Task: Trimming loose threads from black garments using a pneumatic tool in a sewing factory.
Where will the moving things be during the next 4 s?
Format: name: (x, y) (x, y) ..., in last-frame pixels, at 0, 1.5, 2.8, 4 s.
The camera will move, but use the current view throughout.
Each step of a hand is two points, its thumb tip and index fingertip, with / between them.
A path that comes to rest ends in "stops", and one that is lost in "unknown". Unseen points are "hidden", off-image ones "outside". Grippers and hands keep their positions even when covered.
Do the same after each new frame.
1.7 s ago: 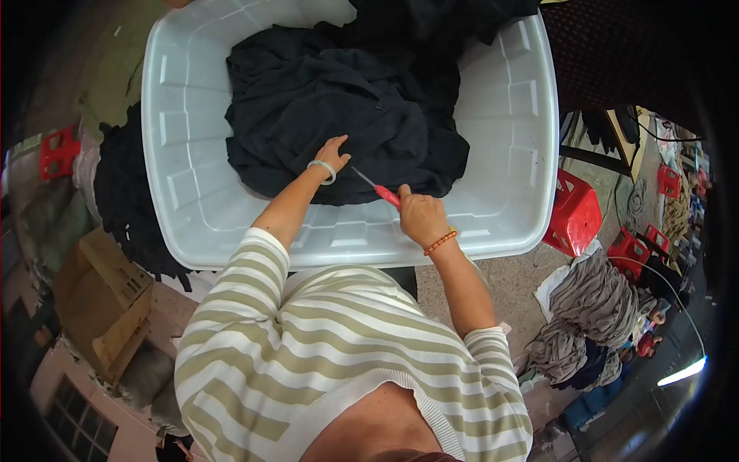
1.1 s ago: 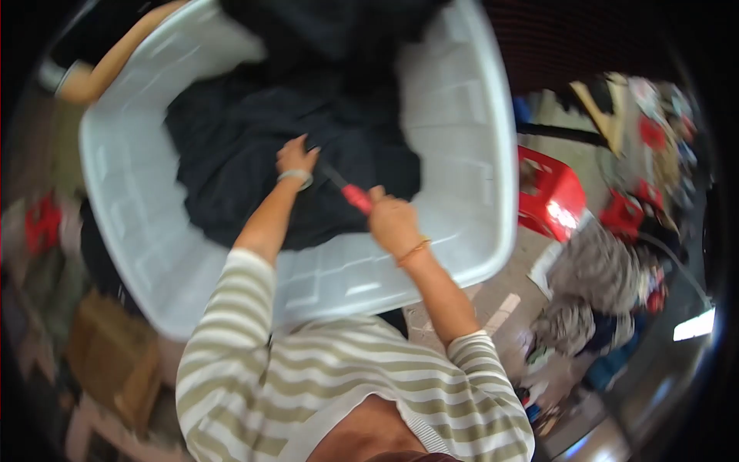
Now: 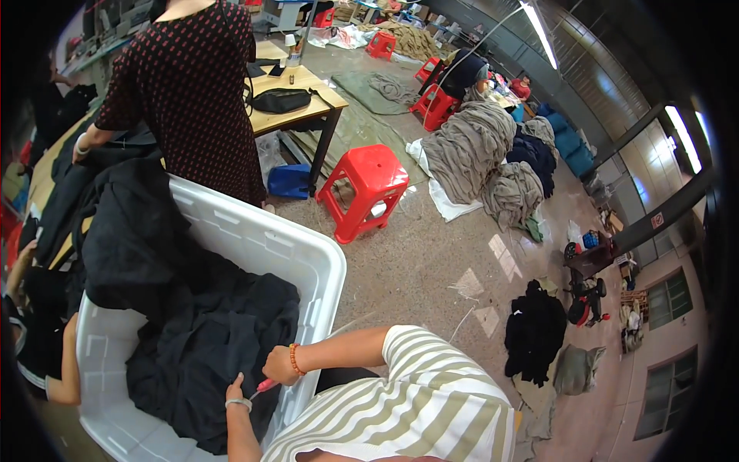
red pneumatic air gun: (267, 385) (224, 338) (283, 227) (256, 322)
black garment: (214, 352) (223, 406) (119, 229) (172, 270)
black garment: hidden hidden (206, 343) (192, 371)
left hand: (240, 374)/(241, 377) (206, 459)/(202, 449) (51, 216)/(39, 198) (301, 352)/(299, 346)
right hand: (286, 377)/(280, 372) (256, 357)/(234, 355) (281, 252)/(264, 234) (269, 341)/(275, 323)

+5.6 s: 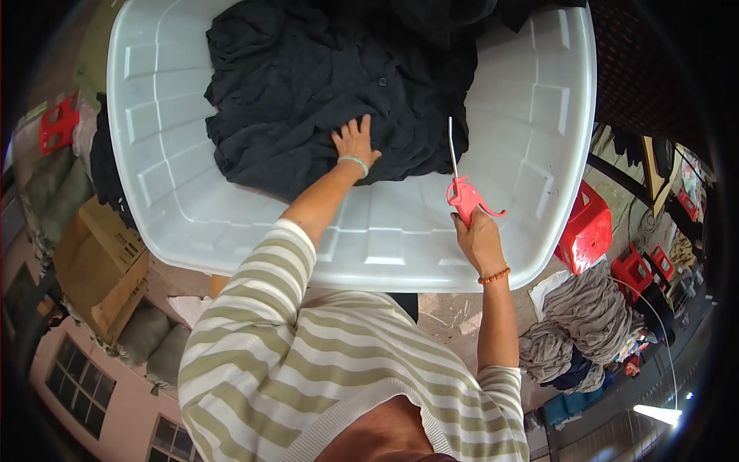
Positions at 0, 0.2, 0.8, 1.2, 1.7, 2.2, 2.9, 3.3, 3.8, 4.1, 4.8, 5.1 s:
red pneumatic air gun: (464, 198) (469, 195) (455, 193) (456, 223) (463, 222) (441, 241) (446, 226) (421, 199) (350, 189) (356, 202) (319, 201) (298, 174)
black garment: (341, 104) (340, 103) (315, 130) (316, 138) (325, 144) (321, 140) (322, 114) (328, 111) (293, 133) (300, 132) (305, 138) (302, 139)
left hand: (374, 150)/(369, 118) (360, 124)/(359, 115) (335, 173)/(328, 161) (360, 189)/(349, 177) (367, 185)/(372, 183) (376, 187)/(369, 174) (372, 143)/(362, 137) (355, 122)/(361, 114) (218, 100)/(221, 100) (292, 135)/(284, 102) (282, 186)/(279, 175) (286, 186)/(283, 177)
right hand: (454, 212)/(466, 216) (461, 215)/(473, 217) (457, 216)/(471, 211) (448, 244)/(462, 234) (459, 237)/(470, 228) (454, 254)/(456, 246) (464, 241)/(466, 237) (442, 221)/(444, 211) (372, 201)/(377, 194) (377, 209)/(376, 207) (336, 209)/(341, 199) (321, 184)/(325, 178)

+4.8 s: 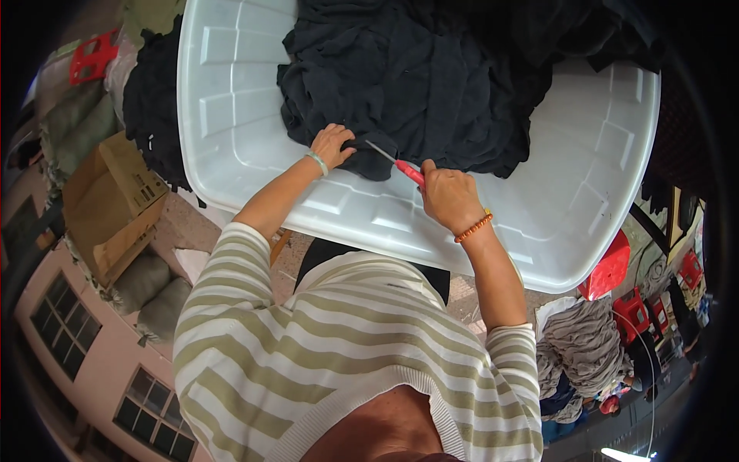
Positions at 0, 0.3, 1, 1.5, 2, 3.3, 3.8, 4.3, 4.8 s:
red pneumatic air gun: (409, 172) (393, 141) (424, 134) (536, 158) (688, 293) (527, 184) (486, 152) (582, 245) (625, 416)
black garment: (387, 110) (383, 111) (366, 113) (369, 121) (542, 127) (584, 28) stops
black garment: hidden hidden hidden hidden hidden (428, 86) (433, 118) (480, 173) (514, 271)
left hand: (351, 151)/(351, 140) (356, 152)/(354, 142) (325, 132)/(323, 121) (275, 122)/(255, 79) (543, 103)/(556, 52) (433, 106)/(416, 88) (470, 221)/(468, 212) (417, 228)/(439, 202) (409, 224)/(408, 216)
right hand: (425, 185)/(431, 176) (415, 156)/(420, 152) (408, 173)/(435, 162) (437, 244)/(464, 189) (613, 315)/(670, 262) (518, 202)/(523, 199) (465, 165)/(478, 173) (526, 245)/(553, 210) (576, 390)/(623, 343)

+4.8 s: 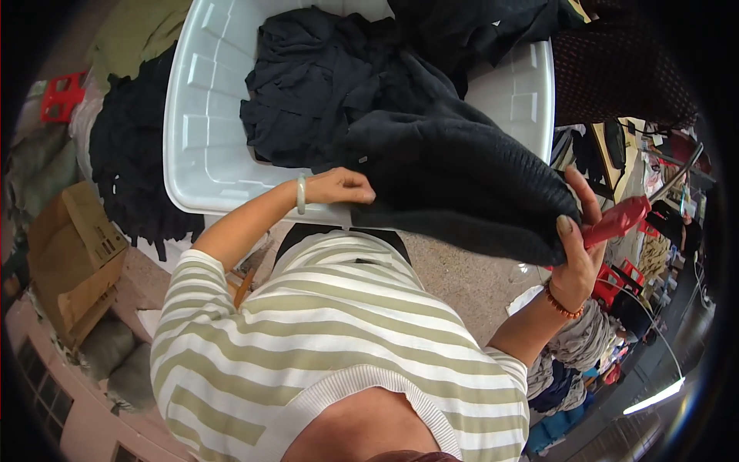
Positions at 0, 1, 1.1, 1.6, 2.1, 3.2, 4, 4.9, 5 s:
red pneumatic air gun: (618, 219) (478, 187) (492, 212) (512, 302) (482, 288) (491, 280) (498, 310) (526, 240) (509, 230)
black garment: (462, 179) (414, 138) (419, 144) (450, 186) (443, 178) (450, 185) (467, 205) (469, 228) (469, 227)
left hand: (369, 191)/(367, 191) (456, 151)/(463, 148) (434, 160)/(440, 156) (394, 123)/(387, 107) (440, 169)/(442, 158) (458, 204)/(460, 203) (476, 228)/(482, 221) (472, 329)/(466, 314) (478, 327)/(472, 311)
right hand: (559, 224)/(571, 176) (466, 209)/(475, 194) (472, 230)/(476, 218) (491, 312)/(494, 315) (480, 298)/(486, 298) (493, 293)/(500, 283) (497, 323)/(502, 315) (511, 245)/(518, 256) (492, 241)/(505, 247)

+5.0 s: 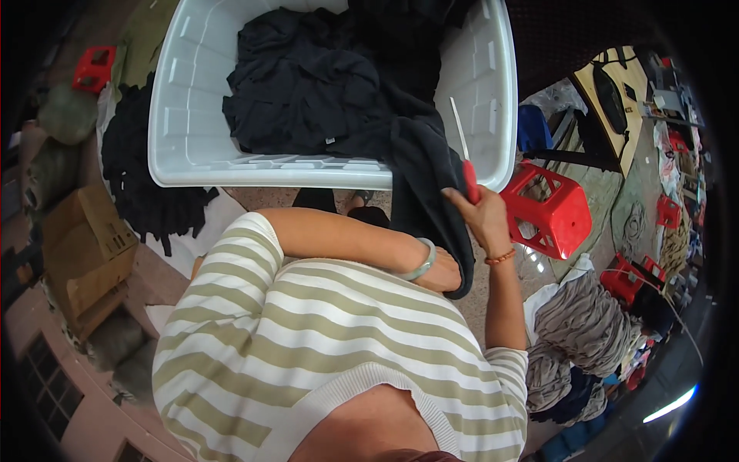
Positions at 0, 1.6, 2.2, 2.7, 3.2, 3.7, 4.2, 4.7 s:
red pneumatic air gun: (471, 181) (474, 158) (432, 166) (385, 98) (575, 141) (668, 328) (583, 205) (483, 123)
black garment: (425, 185) outside outside outside hidden hidden hidden hidden
black garment: hidden (351, 54) (346, 77) (348, 119) (444, 160) (539, 233) (466, 115) (417, 48)
right hand: (449, 194)/(471, 205) (460, 155)/(467, 166) (427, 176)/(436, 176) (363, 112)/(368, 123) (509, 146)/(517, 121) (644, 291)/(648, 242) (545, 191)/(554, 176) (432, 133)/(462, 103)

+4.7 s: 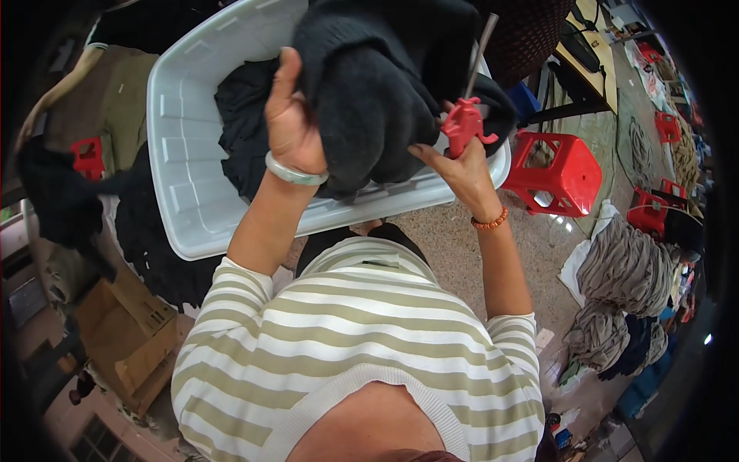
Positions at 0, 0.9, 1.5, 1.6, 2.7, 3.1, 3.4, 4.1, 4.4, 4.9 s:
red pneumatic air gun: (463, 125) (589, 71) (600, 108) (600, 111) (574, 126) (559, 141) (523, 144) (481, 115) (426, 156) (506, 222)
black garment: (375, 98) (384, 140) (360, 135) (368, 137) (472, 171) (465, 155) (362, 53) (346, 182) (341, 179) (357, 177)
left hand: (281, 56)/(338, 42) (183, 32)/(202, 30) (154, 65)/(162, 54) (159, 69)/(168, 59) (435, 166)/(450, 156) (417, 112)/(440, 112) (418, 5)/outside (311, 56)/(345, 55) (391, 153)/(405, 155) (418, 210)/(427, 201)
right hand: (420, 151)/(438, 113) (549, 63)/(539, 73) (575, 105)/(561, 98) (574, 105)/(560, 100) (544, 123)/(532, 132) (531, 135)/(530, 140) (468, 146)/(482, 121) (431, 132)/(433, 131) (410, 173)/(424, 175) (509, 235)/(515, 225)

